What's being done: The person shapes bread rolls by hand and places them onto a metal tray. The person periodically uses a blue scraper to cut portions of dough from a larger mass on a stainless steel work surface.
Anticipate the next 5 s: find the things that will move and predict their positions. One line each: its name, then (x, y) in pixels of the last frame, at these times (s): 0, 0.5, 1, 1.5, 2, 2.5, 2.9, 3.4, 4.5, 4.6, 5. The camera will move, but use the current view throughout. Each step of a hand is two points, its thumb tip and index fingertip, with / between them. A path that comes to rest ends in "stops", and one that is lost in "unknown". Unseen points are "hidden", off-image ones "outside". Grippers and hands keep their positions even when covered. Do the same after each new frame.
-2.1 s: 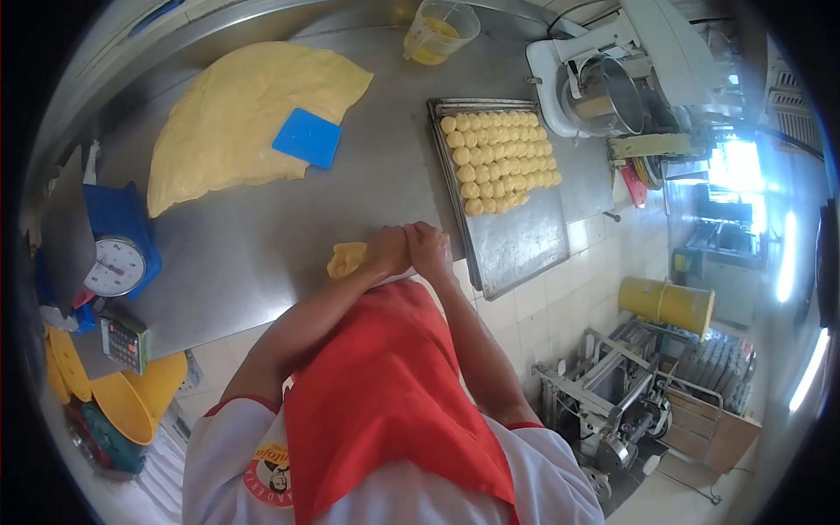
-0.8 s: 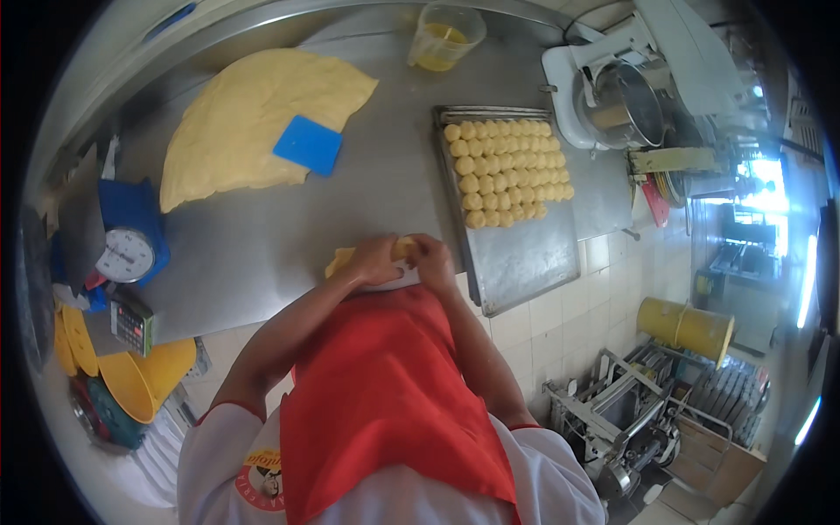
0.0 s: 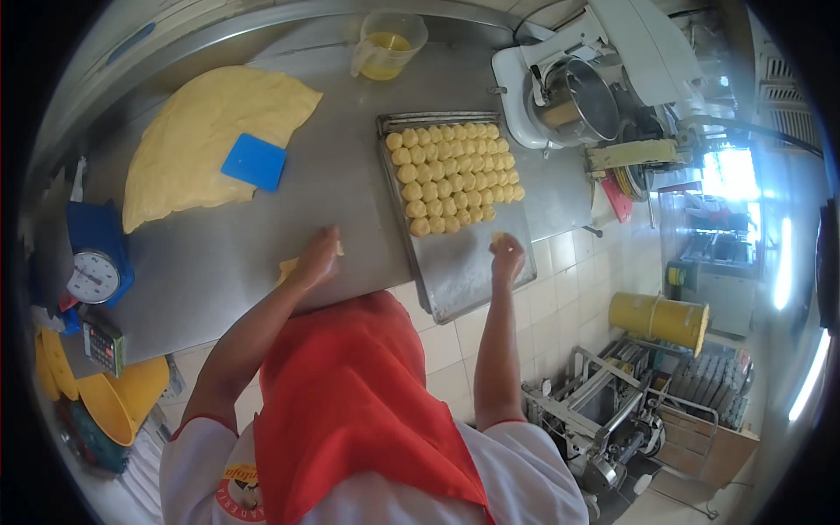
short piece of dough: (304, 264) (307, 266) (299, 273) (309, 249) (311, 255) (305, 271) (313, 248) (313, 260) (330, 259) (331, 263) (335, 253)
small dough ball: hidden hidden hidden hidden hidden hidden (351, 306) (513, 206) (522, 208) stops
left hand: (330, 258)/(336, 231) (333, 269)/(331, 227) (338, 265)/(334, 264) (313, 253)/(317, 234) (313, 263)/(316, 235) (332, 265)/(330, 262) (328, 248)/(318, 245) (322, 281)/(313, 249) (318, 263)/(328, 241) (321, 272)/(329, 252) (342, 268)/(340, 266)
right hand: (501, 237)/(504, 234) (391, 240)/(394, 228) (340, 237)/(347, 247) (506, 241)/(504, 240) (455, 211)/(464, 206) (336, 240)/(339, 239) (356, 283)/(350, 285) (515, 201)/(522, 205) (336, 260)/(344, 244) (329, 254)/(331, 248) (350, 242)/(357, 252)

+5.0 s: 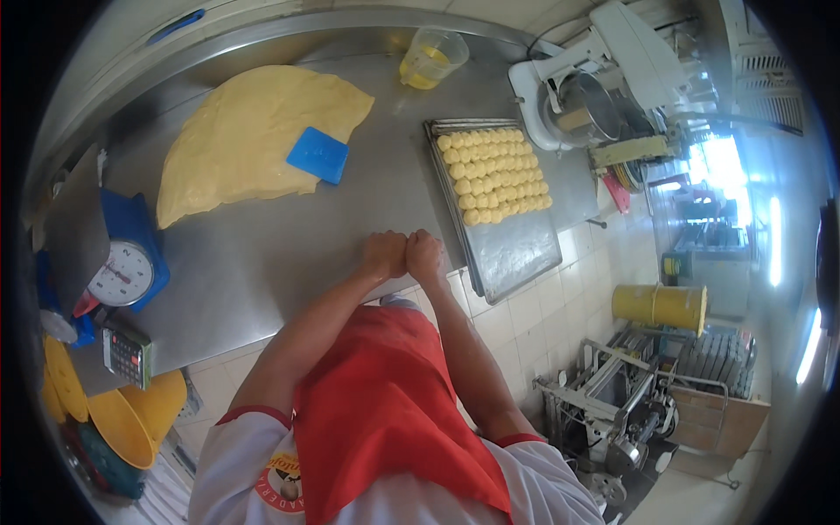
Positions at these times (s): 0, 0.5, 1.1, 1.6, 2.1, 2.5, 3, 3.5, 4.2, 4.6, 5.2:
short piece of dough: (390, 245) (392, 235) (425, 257) (423, 256) (421, 254) (447, 262) (436, 252) (426, 243) hidden hidden (484, 239)
small dough ball: hidden (481, 251) (476, 231) stops
small dough ball: hidden hidden hidden hidden hidden hidden hidden hidden hidden (453, 317) (503, 233)
left hand: (399, 259)/(395, 258) (388, 252)/(392, 223) (421, 272)/(430, 248) (426, 261)/(417, 260) (416, 262)/(424, 230) (445, 274)/(454, 235) (445, 273)/(436, 271) (423, 252)/(430, 226) (458, 260)/(452, 261) (436, 250)/(428, 248) (487, 248)/(484, 234)
right hand: (410, 232)/(414, 242) (475, 251)/(482, 245) (432, 250)/(428, 248) (437, 267)/(440, 274) (473, 230)/(481, 228) (454, 257)/(448, 251) (449, 271)/(447, 277) (492, 233)/(495, 229) (467, 238)/(465, 237) (450, 310)/(439, 313) (505, 231)/(506, 227)

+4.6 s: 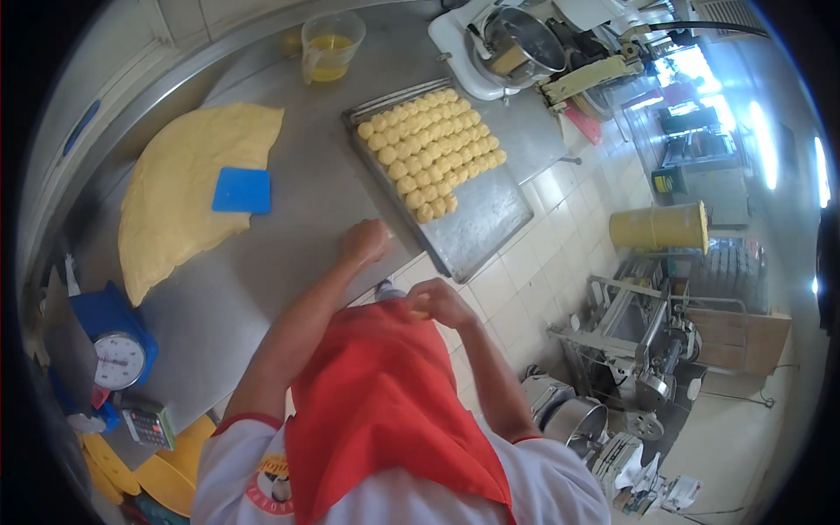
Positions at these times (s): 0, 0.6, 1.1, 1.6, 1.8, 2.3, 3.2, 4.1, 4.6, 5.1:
blue dough scraper: (243, 190) (243, 190) (243, 190) (243, 190) (243, 190) (243, 190) (247, 200) (146, 288) (165, 283) (179, 246)
long strip of dough: hidden hidden hidden hidden hidden hidden hidden (168, 285) (195, 276) (204, 270)
small dough ball: (419, 311) (460, 202) (458, 197) hidden hidden hidden hidden hidden hidden hidden
left hand: (388, 244)/(380, 244) (444, 225)/(437, 211) (280, 309)/(275, 316) (199, 268)/(205, 258) (225, 317)/(229, 310) (257, 240)/(256, 235) (216, 290)/(218, 289) (177, 303)/(161, 314) (190, 283)/(186, 286) (191, 250)/(191, 255)
right hand: (413, 304)/(404, 310) (461, 200)/(462, 195) (438, 202)/(445, 217) (339, 61)/(339, 45) (347, 42)/(341, 32) (334, 44)/(335, 38) (251, 206)/(250, 185) (150, 287)/(151, 283) (177, 273)/(175, 266) (189, 238)/(189, 233)

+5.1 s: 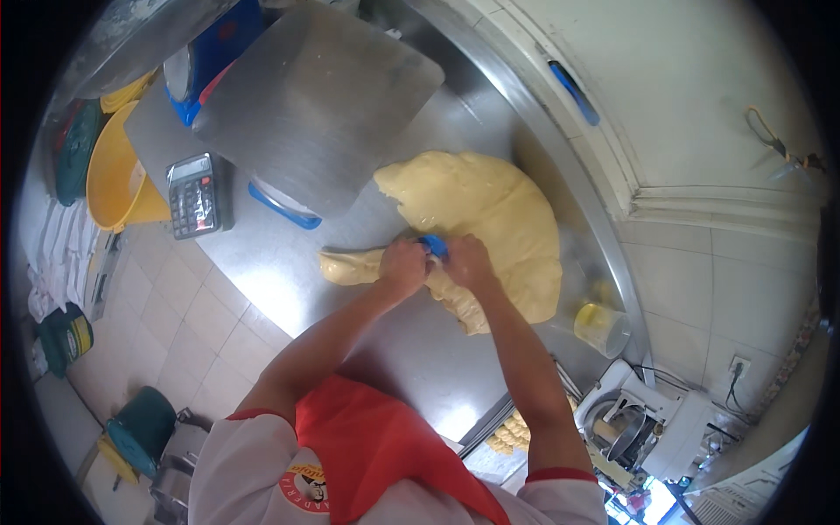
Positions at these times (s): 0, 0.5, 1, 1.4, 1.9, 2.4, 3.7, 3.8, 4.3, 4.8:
blue dough scraper: (434, 245) (465, 270) (480, 290) (459, 299) (504, 318) (514, 319) stops
long strip of dough: (409, 273) (412, 285) (407, 300) (395, 296) (403, 302) (397, 291) (387, 344) (383, 342) (384, 336) (377, 332)
left hand: (431, 260)/(424, 256) (451, 290)/(445, 286) (459, 317)/(453, 309) (430, 338)/(435, 334) (398, 342)/(408, 326) (352, 273)/(366, 259) (407, 376)/(414, 342) (407, 380)/(415, 345) (402, 370)/(393, 342) (366, 332)/(371, 290)
right hand: (442, 255)/(446, 251) (471, 279)/(476, 274) (484, 299)/(488, 292) (467, 303)/(472, 299) (504, 311)/(526, 296) (421, 331)/(432, 311) (481, 406)/(482, 405) (464, 410)/(470, 404) (394, 404)/(440, 377) (340, 368)/(391, 333)

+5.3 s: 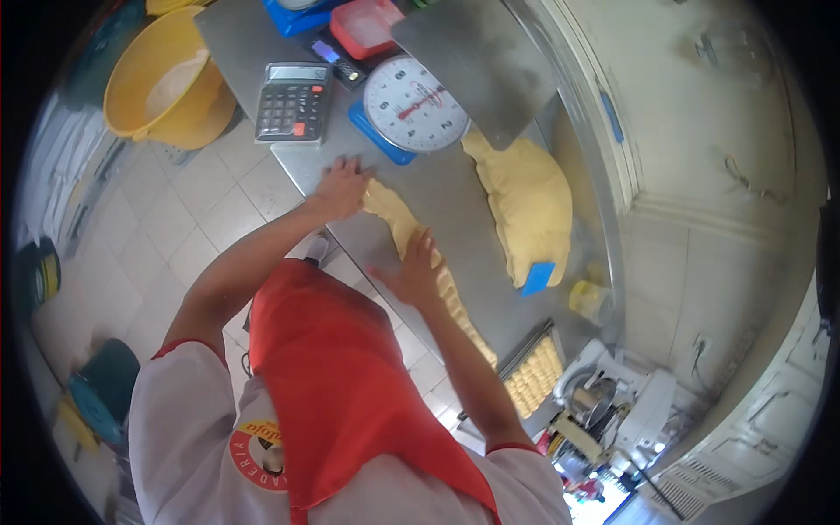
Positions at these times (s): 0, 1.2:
long strip of dough: (420, 253) (435, 293)
left hand: (356, 193)/(372, 172) (429, 269)/(438, 248)
right hand: (368, 267)/(417, 230) (477, 367)/(480, 366)

